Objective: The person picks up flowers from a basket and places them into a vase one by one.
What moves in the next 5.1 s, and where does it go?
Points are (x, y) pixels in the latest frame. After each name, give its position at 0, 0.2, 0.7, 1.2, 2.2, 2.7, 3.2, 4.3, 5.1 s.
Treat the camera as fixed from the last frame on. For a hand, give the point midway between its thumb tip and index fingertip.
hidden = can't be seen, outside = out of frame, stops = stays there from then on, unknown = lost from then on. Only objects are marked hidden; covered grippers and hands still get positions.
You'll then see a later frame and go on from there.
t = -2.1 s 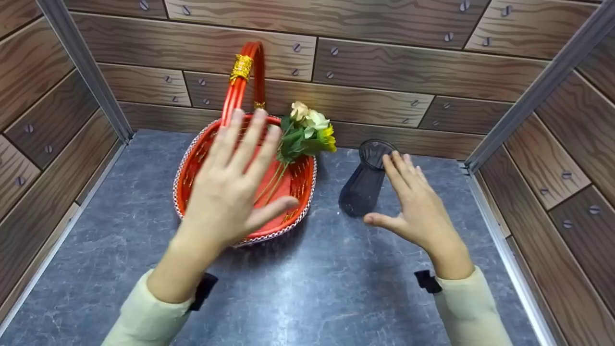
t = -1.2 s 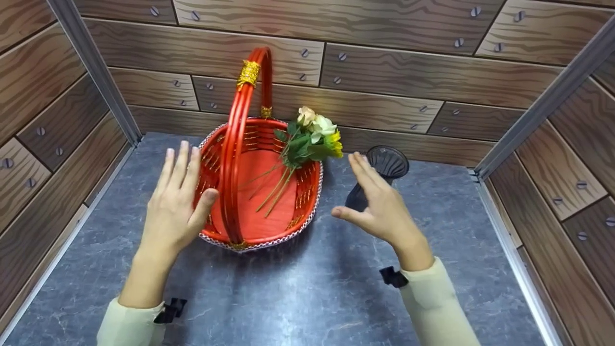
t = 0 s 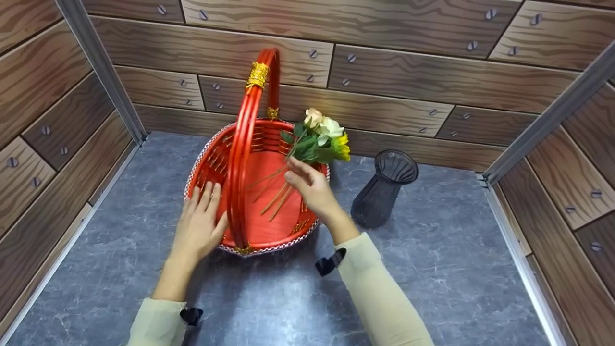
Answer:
yellow sunflower: (323, 156) (323, 156) (323, 156) (320, 156) (316, 157) (315, 158) (314, 157) (320, 153) (331, 145)
right hand: (299, 171) (296, 167) (291, 167) (291, 176) (290, 174) (295, 175) (297, 174) (304, 173) (315, 168)

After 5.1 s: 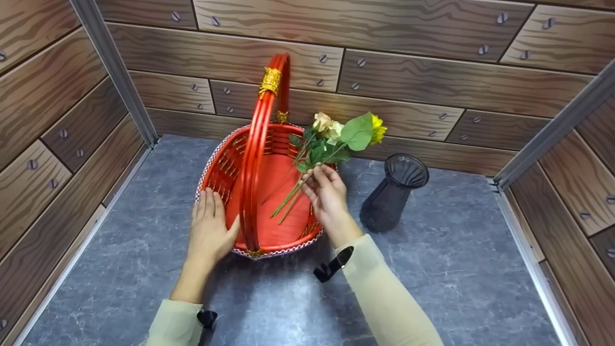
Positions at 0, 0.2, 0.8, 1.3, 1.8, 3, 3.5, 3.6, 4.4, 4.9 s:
yellow sunflower: (341, 149) (345, 148) (367, 143) (396, 139) (435, 138) (507, 131) (497, 123) (490, 119) (419, 123) (395, 126)
right hand: (325, 172) (329, 171) (349, 167) (375, 160) (410, 158) (468, 151) (457, 150) (453, 150) (420, 159) (409, 163)

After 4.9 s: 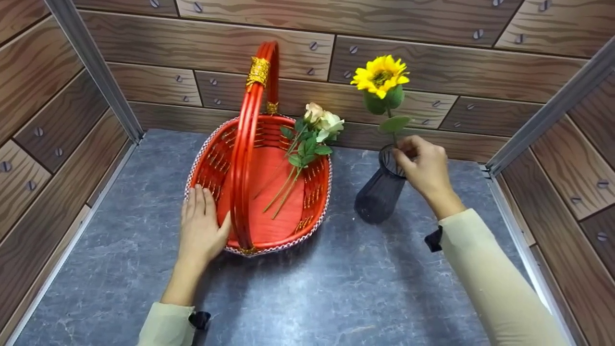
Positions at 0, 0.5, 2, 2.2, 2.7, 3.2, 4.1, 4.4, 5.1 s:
yellow sunflower: (389, 115) (378, 124) (381, 141) stops
right hand: (403, 154) (398, 164) (377, 167) (350, 176) (311, 182) (293, 167) stops

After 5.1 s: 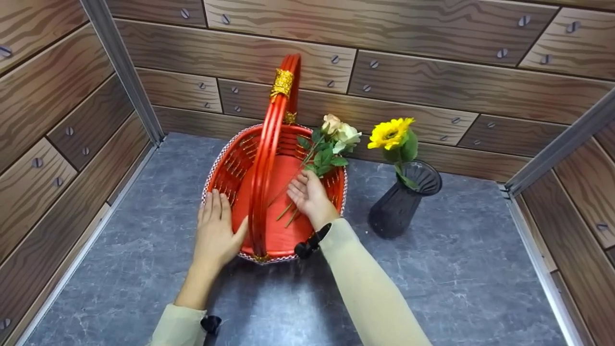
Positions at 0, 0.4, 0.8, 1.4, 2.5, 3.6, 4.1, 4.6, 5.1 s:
peach rose: (315, 149) (315, 149) (315, 149) (315, 151) (310, 153) (316, 156) (322, 156) (337, 156) (357, 152)
right hand: (309, 179) (310, 180) (309, 180) (310, 176) (304, 178) (310, 182) (320, 188) (334, 191) (350, 189)

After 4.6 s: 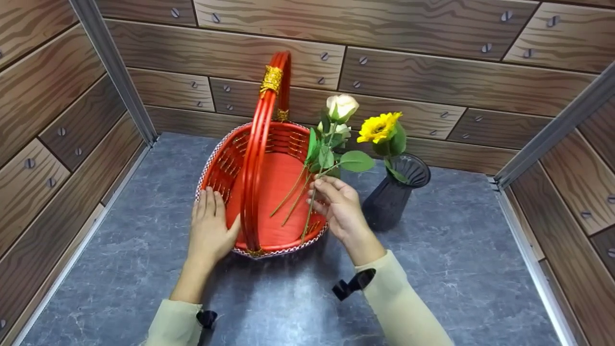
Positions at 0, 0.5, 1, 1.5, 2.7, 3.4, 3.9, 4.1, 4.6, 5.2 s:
peach rose: (327, 150) (346, 146) (382, 147) (422, 142) (489, 123) (474, 123) (439, 120) (433, 121) (423, 130) (405, 147)
right hand: (325, 185) (341, 182) (368, 181) (405, 175) (464, 151) (450, 150) (430, 154) (426, 159) (420, 163) (420, 167)

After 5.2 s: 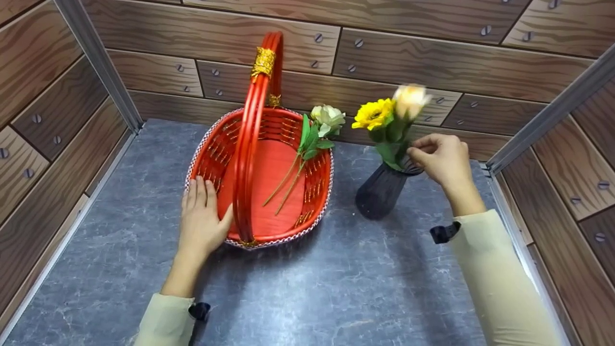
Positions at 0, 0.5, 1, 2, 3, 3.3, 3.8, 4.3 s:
right hand: (416, 154) (415, 154) (380, 157) (324, 165) (304, 169) stops

